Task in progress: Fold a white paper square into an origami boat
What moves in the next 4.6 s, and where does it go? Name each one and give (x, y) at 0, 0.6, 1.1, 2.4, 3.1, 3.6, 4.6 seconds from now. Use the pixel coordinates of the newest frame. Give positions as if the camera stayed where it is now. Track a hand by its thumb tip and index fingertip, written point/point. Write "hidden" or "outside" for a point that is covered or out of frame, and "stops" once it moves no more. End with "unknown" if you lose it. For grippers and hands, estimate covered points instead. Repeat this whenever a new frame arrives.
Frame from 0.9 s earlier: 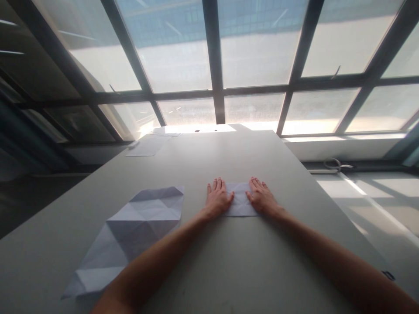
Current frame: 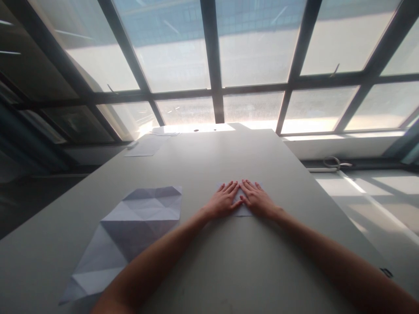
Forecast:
right hand: (241, 197)/(240, 183) (249, 190)/(249, 180) (241, 197)/(237, 184) (249, 190)/(253, 179) (242, 197)/(239, 183) (241, 197)/(238, 185) (243, 194)/(244, 181)

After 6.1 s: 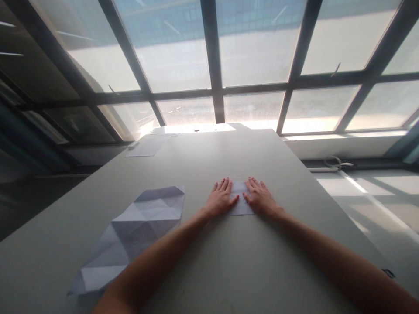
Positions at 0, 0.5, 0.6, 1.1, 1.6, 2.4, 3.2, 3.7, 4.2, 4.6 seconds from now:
right hand: (244, 194)/(245, 181) (244, 193)/(245, 181) (244, 193)/(245, 181) (241, 197)/(239, 184) (242, 196)/(241, 183) (244, 194)/(245, 182) (249, 191)/(250, 180) (257, 179)/(256, 171) unknown

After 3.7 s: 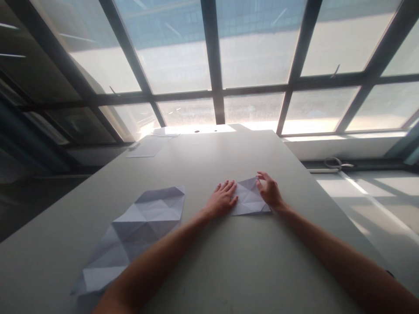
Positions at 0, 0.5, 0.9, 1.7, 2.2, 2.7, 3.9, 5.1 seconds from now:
small folded white paper: (245, 198) (241, 201) (240, 206) (242, 203) (243, 203) (239, 203) (236, 203) (241, 203)

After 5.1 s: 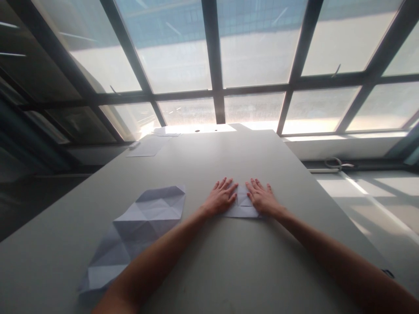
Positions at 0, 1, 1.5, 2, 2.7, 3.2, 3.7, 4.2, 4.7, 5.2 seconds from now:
right hand: (248, 193)/(246, 183) (257, 184)/(255, 174) (254, 205)/(249, 181) (266, 199)/(257, 180) (240, 201)/(235, 188) (245, 195)/(242, 182) (245, 195)/(241, 183) (246, 194)/(241, 183) (247, 191)/(241, 188) (244, 197)/(239, 196)

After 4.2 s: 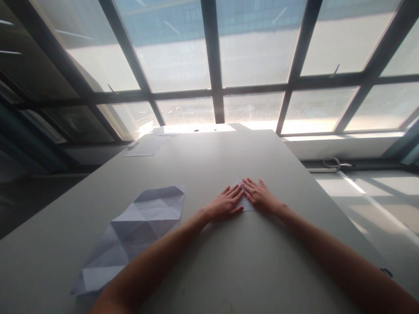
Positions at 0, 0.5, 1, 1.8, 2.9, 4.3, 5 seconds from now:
left hand: (244, 209)/(248, 190) (235, 190)/(242, 189) (237, 197)/(242, 185) (237, 196)/(239, 184) (244, 208)/(246, 189) (245, 205)/(251, 190) (234, 192)/(240, 187)
right hand: (246, 193)/(240, 183) (247, 191)/(241, 187) (243, 196)/(238, 196) (243, 195)/(238, 196) (250, 189)/(244, 188) (244, 203)/(237, 189) (252, 187)/(248, 186)

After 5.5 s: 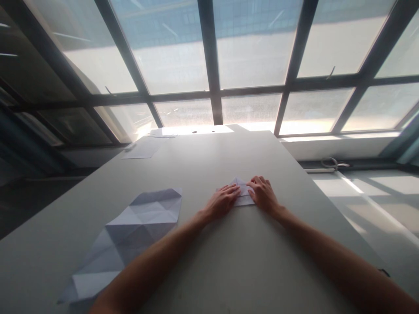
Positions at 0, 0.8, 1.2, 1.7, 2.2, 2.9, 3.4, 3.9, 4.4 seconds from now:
small folded white paper: (242, 194) (238, 191) (239, 190) (238, 191) (238, 190) (239, 184) (239, 196) stops
left hand: (235, 198)/(243, 191) (235, 199)/(230, 184) (235, 200)/(233, 185) (235, 201)/(235, 186) (235, 199)/(236, 186) (228, 185)/(228, 183) (225, 186)/(227, 184) (241, 204)/(242, 188) (230, 197)/(226, 184)
right hand: (249, 190)/(246, 186) (246, 193)/(248, 181) (247, 193)/(249, 179) (243, 199)/(240, 184) (243, 198)/(240, 185) (254, 181)/(250, 181) (251, 182)/(251, 182) (244, 193)/(238, 185) (246, 195)/(248, 183)

